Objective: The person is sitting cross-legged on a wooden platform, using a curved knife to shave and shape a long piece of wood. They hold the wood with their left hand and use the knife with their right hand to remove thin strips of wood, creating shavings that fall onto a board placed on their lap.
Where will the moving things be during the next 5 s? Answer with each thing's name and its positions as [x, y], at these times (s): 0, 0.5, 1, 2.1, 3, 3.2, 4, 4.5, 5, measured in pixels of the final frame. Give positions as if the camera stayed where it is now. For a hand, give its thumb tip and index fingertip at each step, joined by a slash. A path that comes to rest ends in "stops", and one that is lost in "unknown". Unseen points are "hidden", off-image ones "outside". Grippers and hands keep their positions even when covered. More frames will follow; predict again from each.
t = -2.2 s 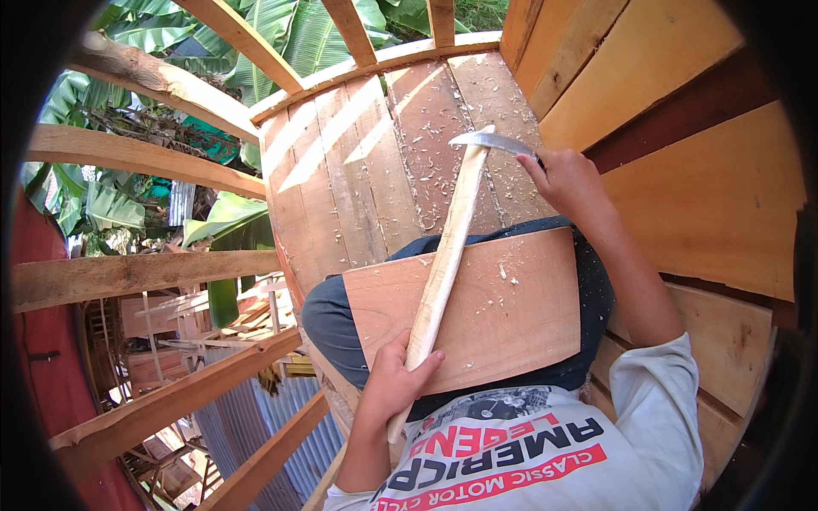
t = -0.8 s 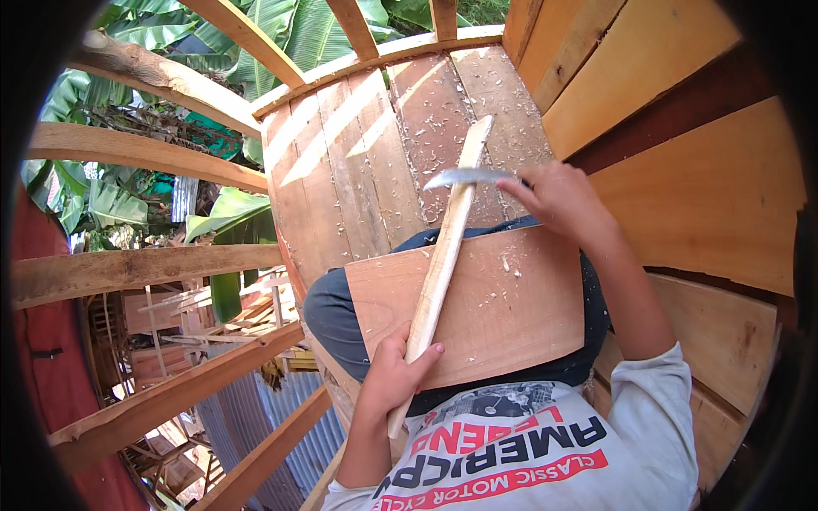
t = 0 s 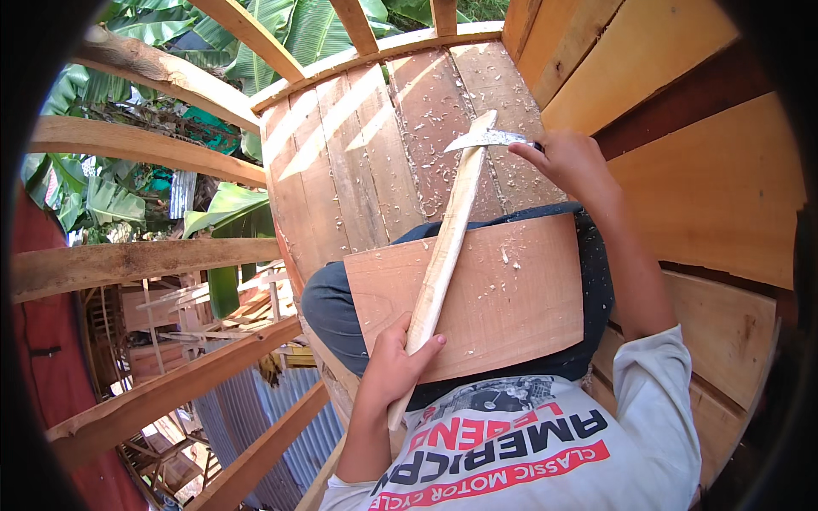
long pale wooden stick: [444, 262] [445, 261] [438, 249] [472, 236] [470, 236] [479, 238] [483, 236] [485, 230] [485, 237]
curved knife: [509, 138] [516, 122] [541, 143] [495, 284] [489, 293] [484, 308] [477, 313] [483, 301] [486, 297]
left hand: [443, 339]/[431, 319] [446, 341]/[431, 325] [436, 338]/[429, 326] [454, 376]/[444, 353] [452, 383]/[449, 357] [455, 387]/[447, 362] [460, 383]/[453, 358] [458, 389]/[447, 363] [460, 390]/[450, 362]
right hand: [501, 164]/[532, 180] [514, 153]/[540, 172] [554, 158]/[575, 185] [503, 288]/[537, 282] [502, 287]/[536, 277] [492, 308]/[529, 294] [501, 274]/[533, 267] [497, 283]/[534, 273] [502, 267]/[534, 258]

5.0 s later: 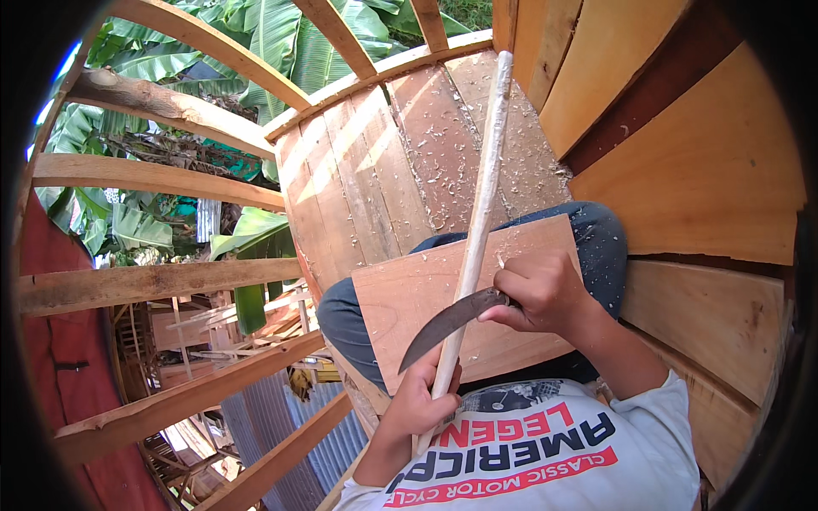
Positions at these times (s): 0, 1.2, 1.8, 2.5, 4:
long pale wooden stick: [476, 247] [476, 242] [478, 228] [478, 233] [483, 234]
curved knife: [476, 304] [501, 271] [484, 313] [492, 291] [484, 314]
left hand: [458, 395]/[449, 368] [466, 396]/[471, 367] [464, 393]/[476, 357] [464, 393]/[482, 353] [469, 392]/[484, 353]
right hand: [487, 274]/[523, 262] [487, 304]/[534, 295] [478, 323]/[515, 307] [482, 312]/[520, 299] [486, 309]/[516, 292]

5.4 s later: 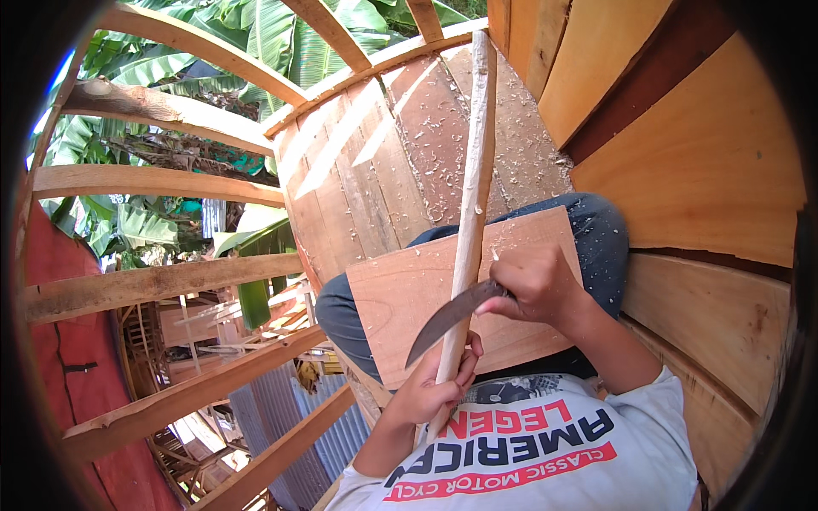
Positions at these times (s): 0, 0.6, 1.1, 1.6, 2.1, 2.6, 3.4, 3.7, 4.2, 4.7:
long pale wooden stick: [470, 230] [479, 236] [482, 231] [373, 203] [282, 268] [402, 303] [454, 262] [468, 282] [471, 302] [468, 299]
curved knife: [476, 296] [504, 205] [557, 150] [539, 267] [572, 255] [604, 207] [510, 283] [511, 278] [494, 316] [490, 323]
left hand: [460, 391]/[478, 350] [463, 388]/[483, 346] [462, 395]/[482, 355] [430, 357]/[446, 294] [447, 284]/[397, 221] [505, 316]/[490, 275] [450, 379]/[431, 370] [458, 396]/[439, 385] [451, 408]/[428, 412] [449, 404]/[434, 410]
right hand: [482, 263]/[506, 254] [498, 238]/[529, 242] [532, 204]/[553, 225] [533, 282]/[541, 296] [533, 279]/[540, 299] [565, 233]/[580, 245] [503, 298]/[537, 294] [507, 303]/[541, 300] [493, 327]/[530, 322] [489, 336]/[527, 327]

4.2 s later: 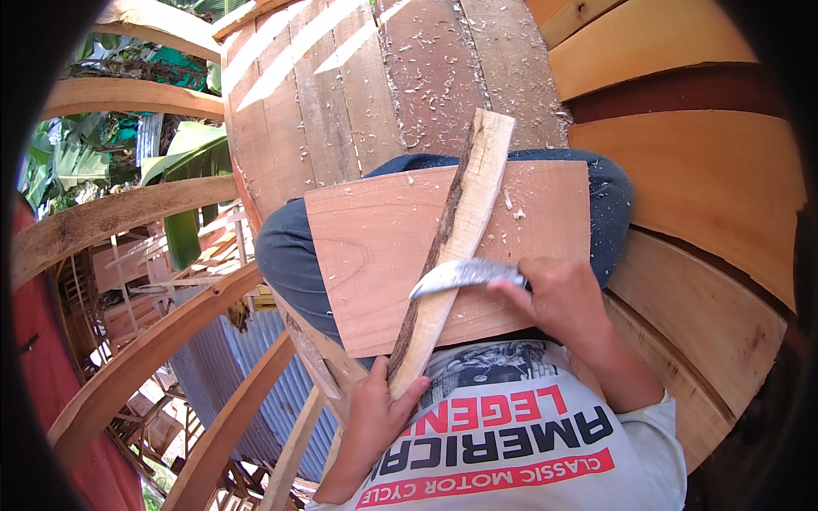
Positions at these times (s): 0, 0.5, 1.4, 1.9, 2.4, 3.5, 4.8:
long pale wooden stick: [454, 249] [452, 245] [449, 243] [457, 241] [464, 239] [457, 238] [467, 221]
curved knife: [489, 272] [485, 281] [470, 305] [468, 312] [477, 294] [466, 295] [498, 243]
right hand: [492, 288]/[528, 285] [486, 297]/[526, 291] [469, 326]/[511, 317] [472, 314]/[515, 309] [484, 302]/[526, 301] [470, 293]/[519, 290] [508, 244]/[546, 257]

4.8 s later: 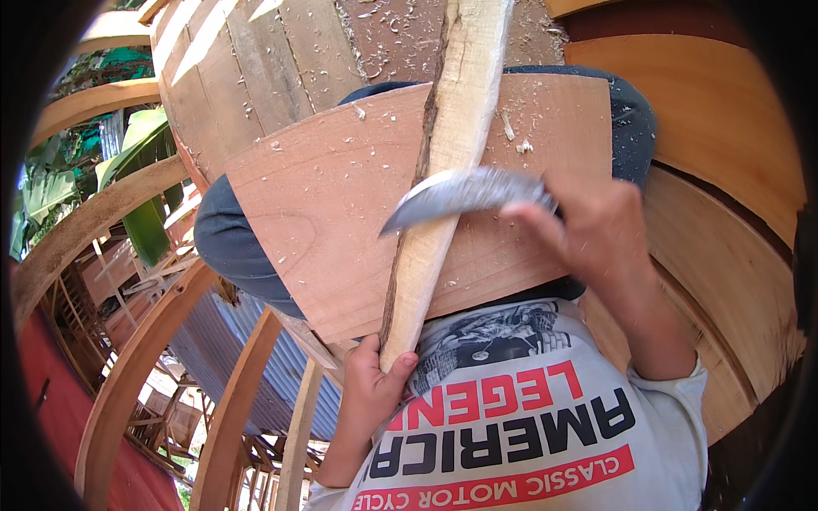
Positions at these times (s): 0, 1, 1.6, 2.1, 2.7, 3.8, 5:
long pale wooden stick: [454, 160] [456, 171] [442, 174] [422, 182] [414, 186] [410, 184] [388, 220]
curved knife: [498, 188] [485, 214] [512, 104] [499, 87] [458, 157] [469, 11] [490, 98]
left hand: [420, 351]/[401, 351] [416, 350]/[409, 351] [399, 352]/[414, 360] [386, 348]/[404, 369] [374, 339]/[396, 358] [364, 331]/[399, 356] [380, 378]/[380, 376]
right hand: [513, 189]/[561, 204] [488, 238]/[542, 226] [516, 142]/[571, 159] [506, 140]/[560, 143] [465, 178]/[525, 165] [479, 32]/[528, 50] [505, 136]/[528, 140]

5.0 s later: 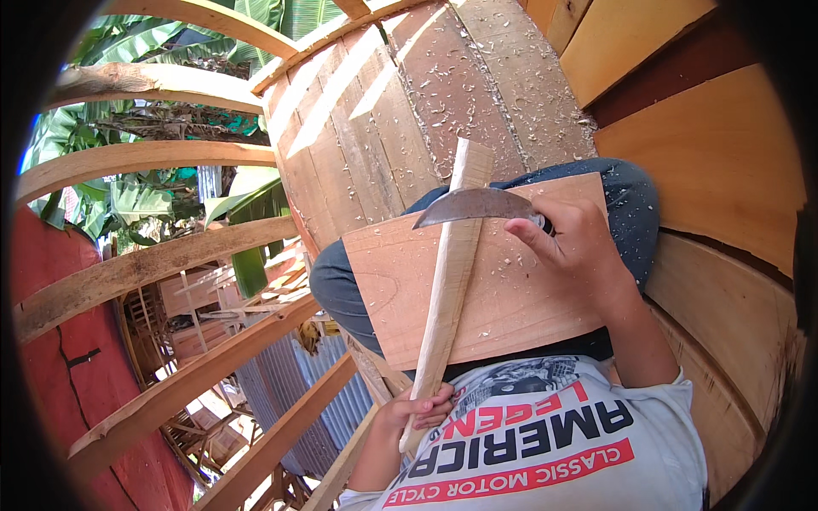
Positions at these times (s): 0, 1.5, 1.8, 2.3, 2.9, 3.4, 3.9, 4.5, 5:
long pale wooden stick: [449, 287] [499, 222] [506, 198] [497, 203] [460, 156] [374, 129] [431, 120] [519, 153] [552, 192]
curved knife: [501, 203] [561, 165] [561, 152] [546, 118] [585, 77] [541, 215] [552, 235] [605, 190] [591, 178]
left hand: [426, 401]/[428, 405] [469, 396]/[475, 362] [477, 387]/[477, 356] [480, 392]/[480, 359] [455, 319]/[437, 286] [469, 269]/[413, 217] [501, 272]/[460, 229] [531, 347]/[525, 258] [533, 318]/[527, 275]
right hand: [504, 229]/[534, 228] [543, 182]/[576, 177] [550, 182]/[571, 174] [545, 145]/[570, 148] [561, 91]/[581, 119] [524, 258]/[542, 260] [534, 276]/[556, 299] [593, 204]/[566, 235] [534, 237]/[525, 206]

